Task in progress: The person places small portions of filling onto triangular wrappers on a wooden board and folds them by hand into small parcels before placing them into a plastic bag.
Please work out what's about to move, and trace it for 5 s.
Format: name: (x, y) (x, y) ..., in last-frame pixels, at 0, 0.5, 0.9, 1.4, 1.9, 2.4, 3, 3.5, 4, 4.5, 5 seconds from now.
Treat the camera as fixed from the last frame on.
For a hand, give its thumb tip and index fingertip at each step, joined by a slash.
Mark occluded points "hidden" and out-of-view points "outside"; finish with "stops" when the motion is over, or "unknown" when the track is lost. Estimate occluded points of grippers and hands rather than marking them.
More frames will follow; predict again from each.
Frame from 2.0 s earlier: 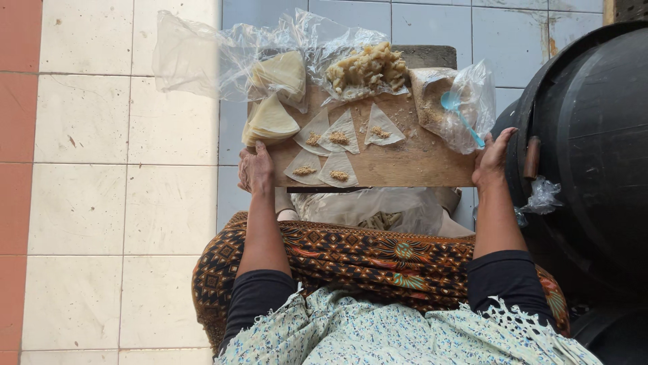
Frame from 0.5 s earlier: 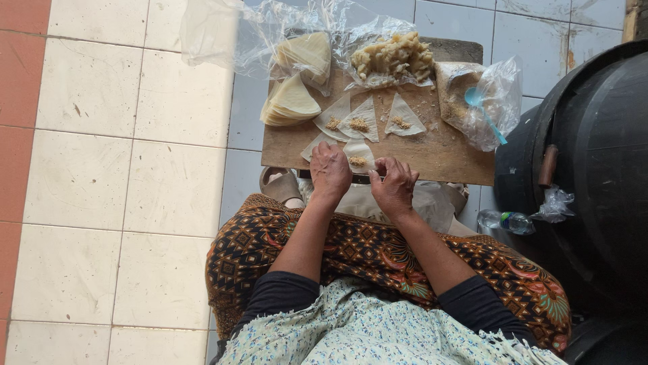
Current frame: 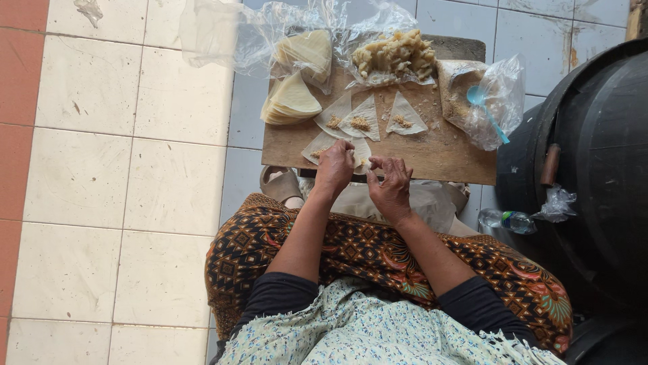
left hand: (352, 153)/(351, 149) (346, 160)/(348, 146) (352, 164)/(355, 162) (354, 165)/(355, 165) (353, 167)/(355, 164) (351, 166)/(351, 162) (350, 172)/(351, 169) (349, 169)/(352, 168) (348, 170)/(351, 168) (348, 167)/(349, 163) (365, 169)/(365, 167)
right hand: (369, 173)/(372, 159) (366, 176)/(360, 164) (365, 167)/(365, 162) (364, 173)/(364, 166) (365, 167)/(368, 162) (363, 166)/(369, 161) (369, 173)/(363, 166) (364, 166)/(367, 164) (370, 172)/(363, 165) (366, 164)/(360, 152) (383, 173)/(378, 166)

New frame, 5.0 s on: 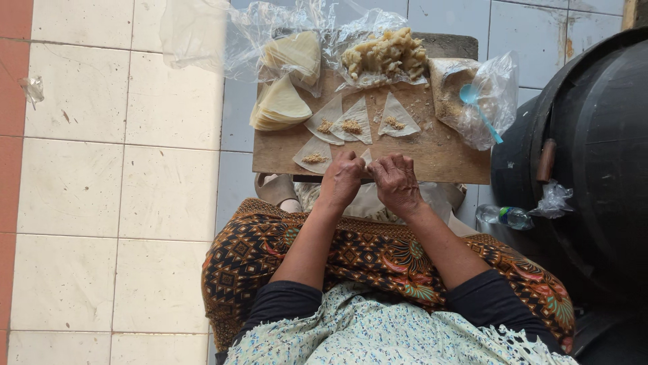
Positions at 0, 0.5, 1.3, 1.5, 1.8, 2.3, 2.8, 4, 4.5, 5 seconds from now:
right hand: (378, 174)/(373, 166) (471, 117)/(465, 106) (397, 87)/(384, 60) (389, 83)/(378, 68) (380, 80)/(372, 76) (384, 162)/(366, 151) (384, 166)/(370, 145) (413, 123)/(390, 94) (407, 147)/(395, 137) (365, 175)/(366, 168)

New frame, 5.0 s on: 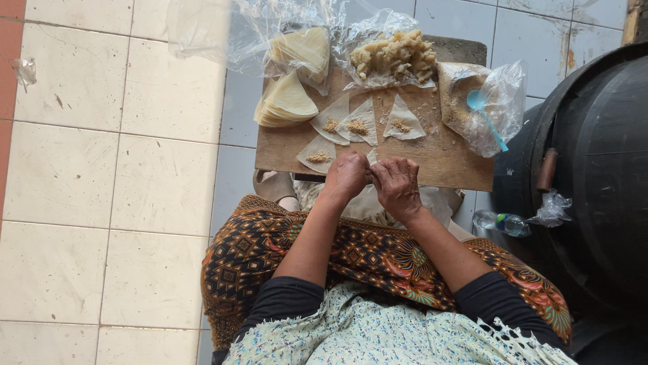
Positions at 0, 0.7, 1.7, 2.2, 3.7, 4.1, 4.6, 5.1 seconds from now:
triangular wrapper with filling: (372, 162) (373, 163) (395, 191) hidden hidden hidden hidden hidden
triangular wrapper with filling: (401, 123) (401, 123) (401, 123) (401, 123) (400, 108) stops
left hand: (364, 175)/(364, 169) (364, 170)/(364, 168) (385, 171)/(378, 163) (395, 130)/(383, 127) (394, 124)/(394, 123) stops
right hand: (371, 176)/(372, 168) (375, 183)/(376, 165) (396, 200)/(402, 192) (430, 139)/(436, 127) (405, 124)/(406, 119) (404, 123)/(406, 114) (402, 124)/(401, 120) (400, 125)/(402, 118)

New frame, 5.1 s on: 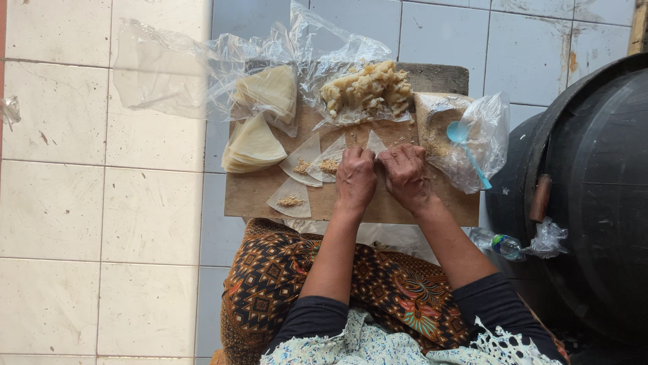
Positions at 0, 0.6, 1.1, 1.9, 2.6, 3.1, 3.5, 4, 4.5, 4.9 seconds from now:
left hand: (372, 160)/(371, 158) (369, 159)/(370, 155) (373, 162)/(368, 140) (336, 151)/(335, 131) (329, 164)/(324, 161) (332, 161)/(333, 159) (338, 162)/(338, 150) (335, 163)/(338, 153) (342, 173)/(343, 168) (335, 163)/(335, 161)
right hand: (380, 162)/(381, 157) (380, 160)/(378, 149) (378, 162)/(384, 138) (378, 145)/(384, 139) (370, 183)/(375, 180) (363, 176)/(370, 174) (357, 171)/(356, 166) (348, 184)/(343, 174) (351, 170)/(351, 165) (347, 176)/(344, 167)

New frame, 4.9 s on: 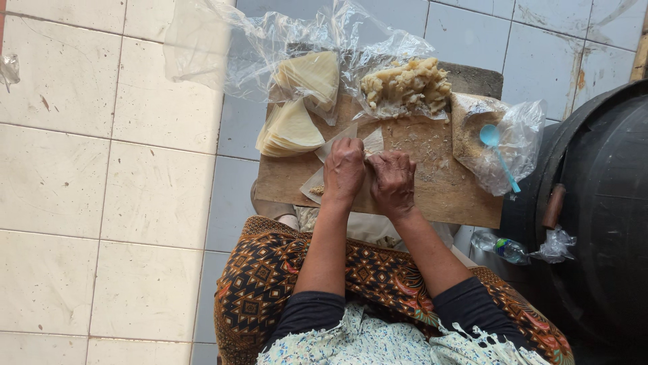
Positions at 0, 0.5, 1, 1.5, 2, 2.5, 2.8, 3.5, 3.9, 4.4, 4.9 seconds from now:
triangular wrapper with filling: (373, 147) (373, 146) (383, 161) (386, 160) (386, 158) (383, 160) (384, 160) (385, 158) (383, 157) stops
left hand: (359, 151)/(359, 149) (357, 155)/(359, 154) (366, 168)/(366, 166) (364, 167)/(364, 165) (365, 166)/(367, 165) (357, 171)/(357, 172) (364, 164)/(366, 163) (368, 174)/(369, 171) (366, 168)/(370, 162) (375, 173)/(375, 172) (373, 173)/(374, 172)
right hand: (372, 166)/(371, 157) (373, 161)/(372, 154) (382, 174)/(388, 170) (384, 176)/(382, 169) (382, 175)/(383, 169) (381, 175)/(383, 167) (383, 175)/(383, 165) (384, 173)/(381, 166) (380, 167)/(383, 162) (390, 123)/(380, 108) (407, 137)/(392, 128)

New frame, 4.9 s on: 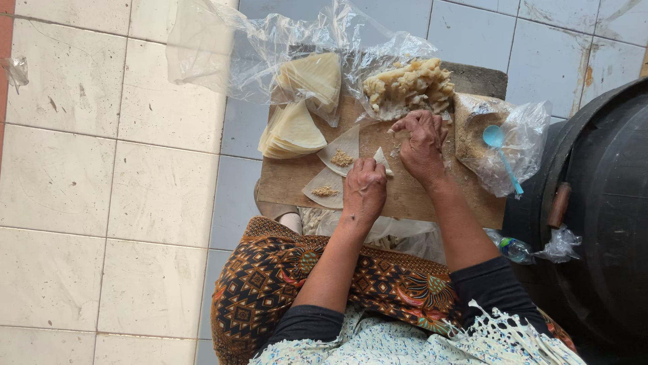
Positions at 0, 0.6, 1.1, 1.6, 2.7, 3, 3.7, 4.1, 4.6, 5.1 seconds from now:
triangular wrapper with filling: (383, 163) (381, 163) (381, 164) (381, 159) (374, 147) (383, 151) hidden hidden hidden hidden
left hand: (377, 176)/(378, 175) (375, 177)/(376, 174) (369, 173)/(373, 171) (370, 171)/(373, 166) (365, 160)/(359, 136) (351, 154)/(352, 139) (362, 232)/(355, 222) (331, 199)/(326, 196) (314, 185)/(306, 183) (317, 186)/(314, 185)
right hand: (412, 140)/(396, 130) (393, 168)/(382, 150) (413, 175)/(396, 165) (386, 172)/(386, 162) (377, 160)/(384, 136) (383, 156)/(388, 147) (399, 221)/(400, 206) (399, 213)/(402, 201) (395, 242)/(391, 232) (382, 217)/(383, 207)

